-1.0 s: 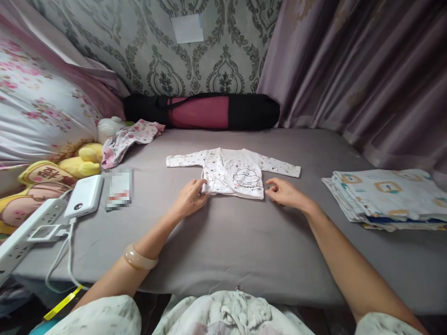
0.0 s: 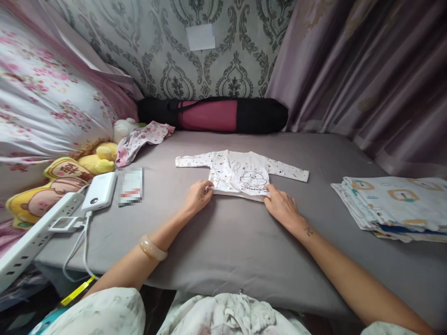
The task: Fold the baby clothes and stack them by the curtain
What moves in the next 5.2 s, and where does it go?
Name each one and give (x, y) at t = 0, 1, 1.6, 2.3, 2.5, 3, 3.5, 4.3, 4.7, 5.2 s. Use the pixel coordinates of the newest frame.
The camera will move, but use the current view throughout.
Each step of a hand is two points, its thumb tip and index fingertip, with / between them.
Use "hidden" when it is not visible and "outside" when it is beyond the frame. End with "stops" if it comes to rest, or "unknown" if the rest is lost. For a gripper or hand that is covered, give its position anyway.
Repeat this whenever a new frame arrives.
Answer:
left hand: (209, 190)/(214, 188) (231, 177)/(232, 181) (236, 179)/(233, 182) (207, 168)/(208, 170) (211, 170)/(210, 172) (208, 175)/(208, 171) (210, 172)/(212, 167) (224, 176)/(224, 172) (234, 175)/(228, 180) (233, 182)/(229, 184)
right hand: (269, 197)/(266, 190) (268, 192)/(266, 198) (242, 164)/(241, 168) (232, 164)/(233, 161) (232, 161)/(234, 160) (237, 162)/(236, 158) (233, 160)/(233, 159) (230, 155)/(224, 153) (242, 159)/(238, 157) (241, 160)/(239, 160)

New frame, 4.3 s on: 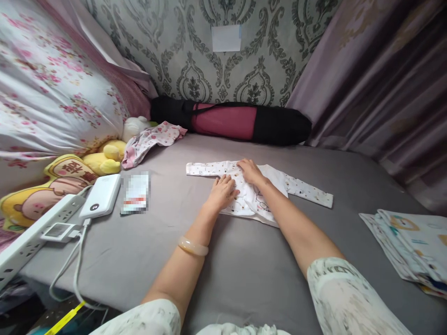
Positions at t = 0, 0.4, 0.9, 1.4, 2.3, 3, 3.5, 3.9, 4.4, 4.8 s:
left hand: (237, 191)/(237, 186) (250, 193)/(242, 197) (247, 199)/(243, 200) (247, 200)/(242, 201) (241, 198)/(234, 195) (225, 214)/(215, 211) (220, 219)/(213, 217) (222, 223)/(214, 221) (225, 226)/(216, 225) (226, 232)/(224, 234)
right hand: (244, 167)/(237, 164) (257, 173)/(252, 170) (256, 174)/(254, 173) (256, 174)/(253, 173) (246, 190)/(250, 180) (239, 198)/(247, 185) (240, 198)/(247, 185) (241, 197)/(247, 185) (261, 190)/(269, 182) (261, 190)/(269, 182)

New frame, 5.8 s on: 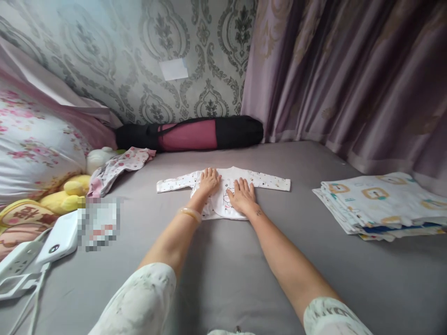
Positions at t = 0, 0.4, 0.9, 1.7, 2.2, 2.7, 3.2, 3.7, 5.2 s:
left hand: (220, 175)/(215, 170) (217, 178)/(217, 171) (249, 179)/(247, 172) (249, 181)/(248, 172) (255, 184)/(251, 173) (234, 172)/(233, 169) (224, 171)/(223, 169) (222, 171)/(223, 170) (214, 177)/(211, 171)
right hand: (228, 189)/(236, 180) (233, 183)/(235, 181) (280, 178)/(279, 176) (285, 166)/(287, 168) (270, 158)/(270, 160) (251, 161)/(252, 163) (262, 160)/(252, 159) (261, 162)/(254, 163) (233, 176)/(237, 169)

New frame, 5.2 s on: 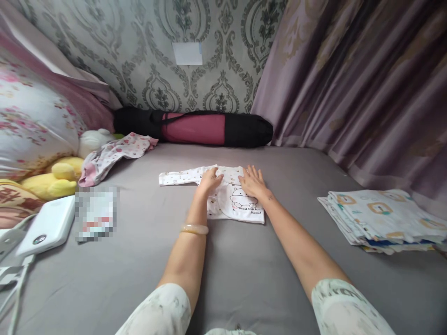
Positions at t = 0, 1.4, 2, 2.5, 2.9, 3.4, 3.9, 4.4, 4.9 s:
left hand: (222, 175)/(218, 168) (202, 169)/(204, 171) (170, 175)/(162, 175) (168, 177)/(164, 175) (164, 163)/(163, 162) (170, 154)/(169, 157) (191, 149)/(188, 151) (221, 160)/(223, 160) (212, 165)/(216, 162)
right hand: (240, 176)/(244, 168) (215, 181)/(221, 172) (217, 176)/(220, 176) (207, 174)/(204, 173) (203, 173)/(202, 172) (193, 177)/(200, 169) (216, 164)/(214, 165) (235, 168)/(230, 169) (232, 169)/(231, 170)

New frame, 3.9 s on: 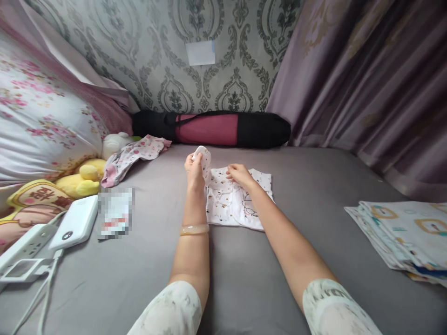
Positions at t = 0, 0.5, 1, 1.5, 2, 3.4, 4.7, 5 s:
left hand: (202, 152)/(199, 154) (233, 163)/(234, 164) (223, 168)/(227, 165) (223, 182)/(225, 169) (222, 180)/(227, 167) (236, 180)/(231, 172) (236, 181)/(226, 172) (237, 180)/(227, 170)
right hand: (228, 167)/(225, 168) (247, 172)/(242, 173) (244, 173)/(243, 174) (252, 178)/(250, 176) (253, 178)/(252, 171) (240, 183)/(239, 176) (246, 183)/(254, 172) (246, 182)/(253, 173)

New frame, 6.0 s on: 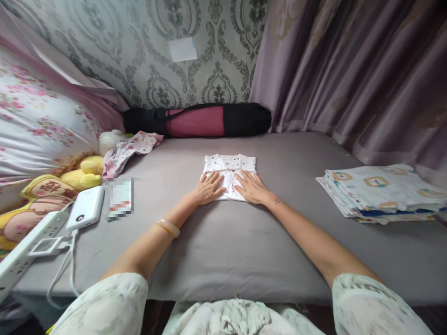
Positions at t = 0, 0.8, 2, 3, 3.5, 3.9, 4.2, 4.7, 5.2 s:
white patterned baby shirt: (230, 178) (230, 178) (230, 174) (230, 165) stops
left hand: (225, 189)/(223, 176) (218, 203)/(218, 184) (204, 187)/(205, 186) (209, 158)/(209, 158) (208, 157)/(208, 160) (208, 156)/(207, 160) (209, 157)/(206, 159) (224, 162)/(224, 158) (226, 165)/(223, 158)
right hand: (236, 187)/(236, 176) (239, 199)/(234, 186) (261, 189)/(256, 190) (254, 158)/(251, 158) (252, 157)/(252, 157) (253, 157)/(254, 157) (253, 157)/(254, 158) (228, 163)/(225, 156) (228, 167)/(225, 159)

